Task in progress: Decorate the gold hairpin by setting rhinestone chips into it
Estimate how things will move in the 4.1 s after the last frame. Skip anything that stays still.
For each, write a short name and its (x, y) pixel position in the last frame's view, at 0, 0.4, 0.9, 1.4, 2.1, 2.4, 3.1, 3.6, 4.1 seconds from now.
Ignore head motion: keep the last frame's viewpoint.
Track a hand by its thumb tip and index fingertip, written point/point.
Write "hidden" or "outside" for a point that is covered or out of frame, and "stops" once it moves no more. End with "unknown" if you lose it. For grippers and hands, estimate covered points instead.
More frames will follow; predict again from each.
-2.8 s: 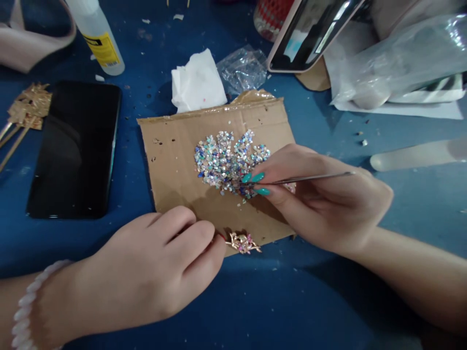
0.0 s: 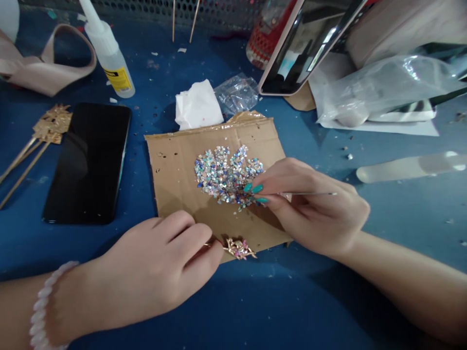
metal tweezers: (289, 193) (289, 198) (279, 204) (281, 218) (283, 220) (287, 234) (294, 235) (293, 238) (322, 235)
left hand: (204, 255)/(217, 247) (202, 255)/(216, 248) (202, 255)/(217, 247) (204, 253)/(216, 248) (204, 255)/(214, 249) (202, 254)/(214, 247) (197, 257)/(212, 245) (189, 261)/(211, 250) (185, 255)/(210, 243)
right hand: (258, 192)/(254, 204) (258, 202)/(259, 209) (255, 209)/(254, 217) (257, 221)/(256, 229) (260, 224)/(259, 231) (267, 229)/(261, 240) (268, 228)/(262, 238) (269, 230)/(261, 239) (290, 232)/(287, 240)

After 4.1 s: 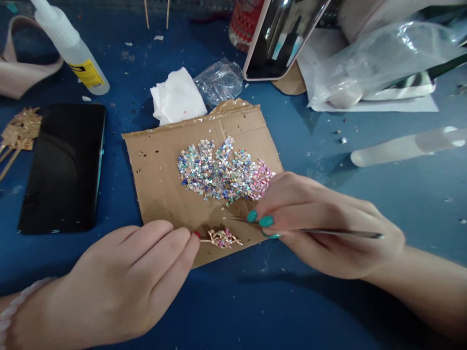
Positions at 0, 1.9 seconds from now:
metal tweezers: (305, 230) (282, 233)
left hand: (169, 258)/(197, 243) (176, 284)/(194, 267)
right hand: (274, 228)/(269, 238) (255, 233)/(251, 239)

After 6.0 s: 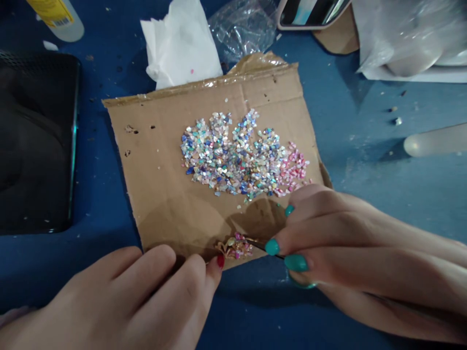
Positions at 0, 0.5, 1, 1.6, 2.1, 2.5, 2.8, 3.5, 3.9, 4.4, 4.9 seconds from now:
metal tweezers: hidden (368, 253) (322, 257) (286, 242) (313, 228) (333, 212) (354, 212) (328, 221) (359, 210) (363, 212) (376, 174)

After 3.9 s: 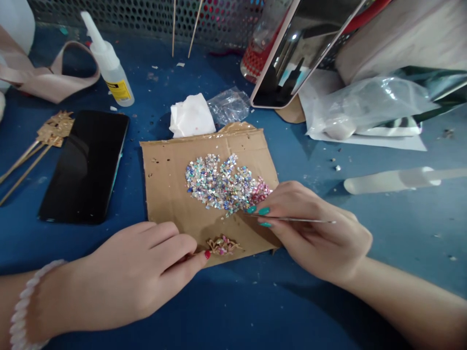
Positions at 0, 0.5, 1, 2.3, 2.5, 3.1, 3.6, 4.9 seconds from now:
metal tweezers: (286, 219) (287, 219) (295, 199) (294, 185) (292, 192) (291, 210) (303, 191) (291, 213)
right hand: (263, 214)/(261, 219) (263, 217)/(262, 219) (270, 200)/(273, 202) (268, 189)/(275, 188) (266, 195)/(271, 194) (266, 211)/(267, 214) (275, 198)/(283, 194) (265, 215)/(267, 222)

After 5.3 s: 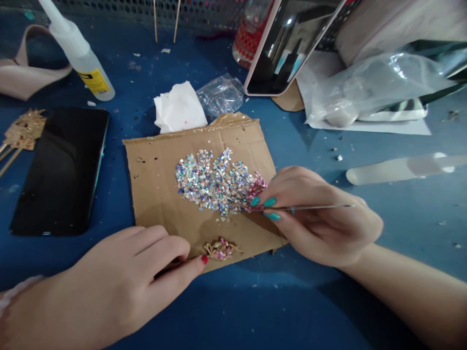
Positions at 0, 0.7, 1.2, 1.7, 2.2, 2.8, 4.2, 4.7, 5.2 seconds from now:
metal tweezers: (299, 207) (298, 209) (294, 242) (294, 247) (291, 245) (291, 245) (280, 199) (285, 214) (280, 212)
left hand: (172, 267)/(205, 263) (172, 266)/(204, 263) (173, 270)/(203, 268) (171, 267)/(201, 269) (177, 274)/(202, 270) (177, 272)/(202, 269) (180, 272)/(207, 264) (177, 269)/(207, 263) (174, 267)/(210, 263)
right hand: (267, 211)/(270, 216) (265, 210)/(265, 219) (264, 238)/(260, 249) (263, 245)/(262, 254) (266, 243)/(259, 252) (262, 246)/(258, 254) (257, 200)/(261, 206) (262, 214)/(262, 220) (258, 211)/(257, 217)

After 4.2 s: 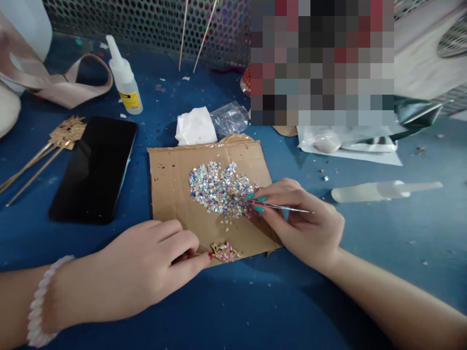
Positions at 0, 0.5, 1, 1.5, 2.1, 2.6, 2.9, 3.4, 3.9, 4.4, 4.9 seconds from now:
metal tweezers: (277, 206) (281, 217) (278, 215) (275, 217) (284, 209) (284, 211) (284, 214) (281, 216) (282, 218) (290, 213) (300, 173)
left hand: (192, 261)/(213, 258) (188, 260)/(213, 258) (185, 259)/(215, 258) (186, 260)/(214, 259) (186, 259)/(217, 257) (186, 259)/(215, 256) (185, 259)/(217, 257) stops
right hand: (258, 206)/(262, 210) (262, 217)/(263, 220) (259, 214)/(259, 218) (255, 218)/(257, 220) (265, 214)/(265, 214) (262, 214)/(264, 215) (261, 215)/(265, 218) (259, 218)/(260, 220) (261, 219)/(263, 223) (266, 215)/(268, 218) (281, 176)/(288, 177)

